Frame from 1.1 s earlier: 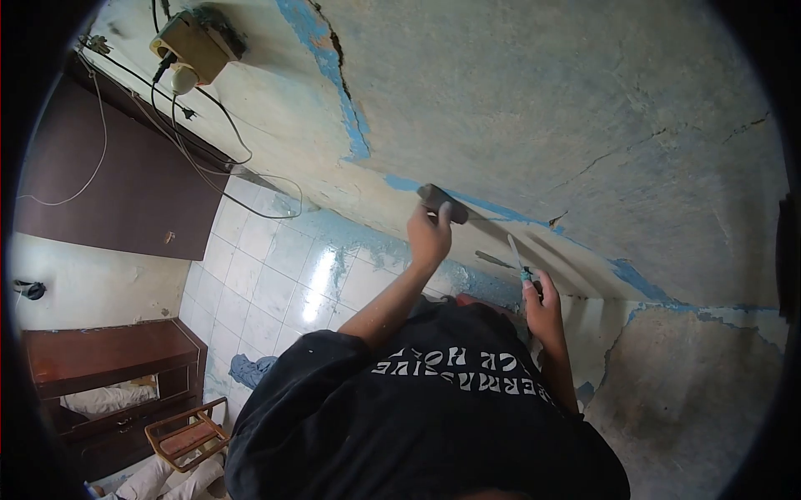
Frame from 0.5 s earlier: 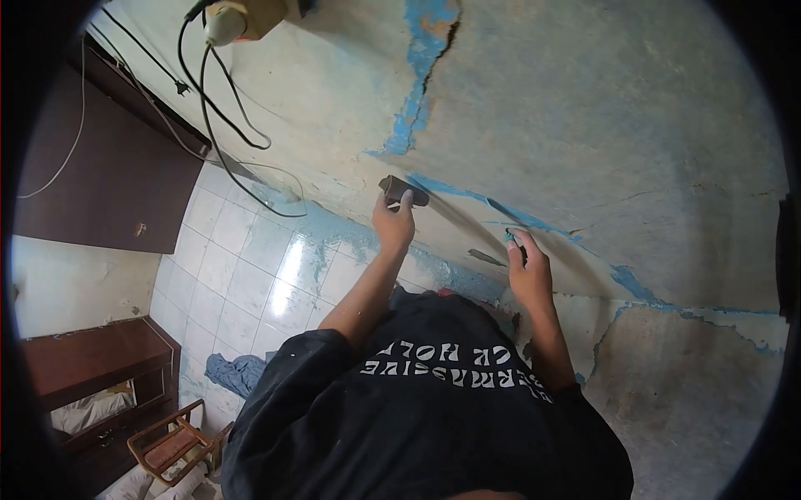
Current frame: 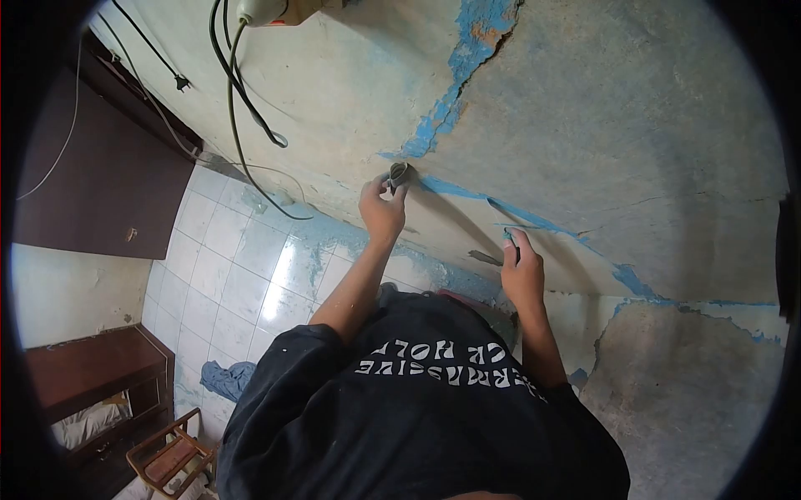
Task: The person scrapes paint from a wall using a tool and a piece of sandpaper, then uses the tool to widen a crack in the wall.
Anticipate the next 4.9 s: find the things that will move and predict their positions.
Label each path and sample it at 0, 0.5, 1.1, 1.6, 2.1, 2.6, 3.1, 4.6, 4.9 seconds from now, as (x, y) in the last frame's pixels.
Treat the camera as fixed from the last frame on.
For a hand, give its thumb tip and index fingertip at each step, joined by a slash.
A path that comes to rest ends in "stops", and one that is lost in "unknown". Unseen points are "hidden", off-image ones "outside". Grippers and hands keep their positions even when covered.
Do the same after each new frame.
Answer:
scraper with teal and black handle: (509, 234) (515, 235) (508, 231) (486, 225) (500, 230) (486, 230) (486, 228) (486, 234) (489, 234)
right hand: (508, 242)/(511, 231) (513, 240)/(516, 228) (509, 237)/(510, 226) (492, 233)/(495, 223) (498, 234)/(499, 223) (487, 236)/(489, 225) (484, 235)/(487, 223) (486, 243)/(490, 232) (487, 244)/(486, 239)

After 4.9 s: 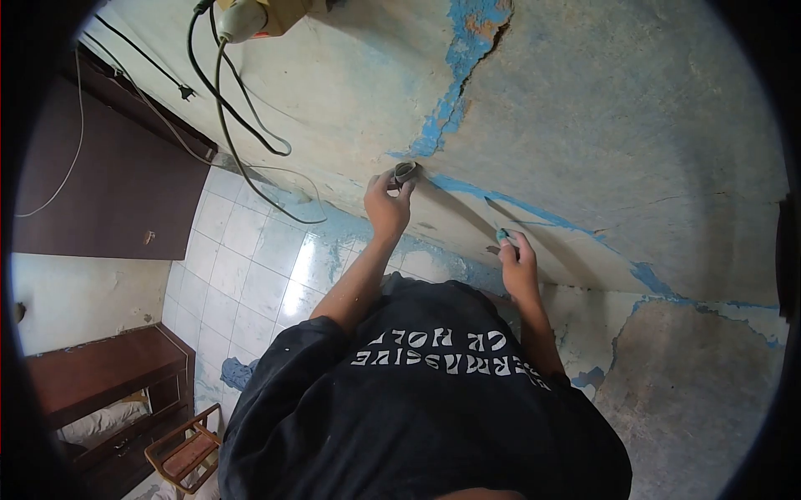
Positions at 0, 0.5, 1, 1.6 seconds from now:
scraper with teal and black handle: (503, 232) (483, 225) (497, 231) (489, 227)
right hand: (501, 242)/(501, 237) (486, 232)/(490, 225) stops

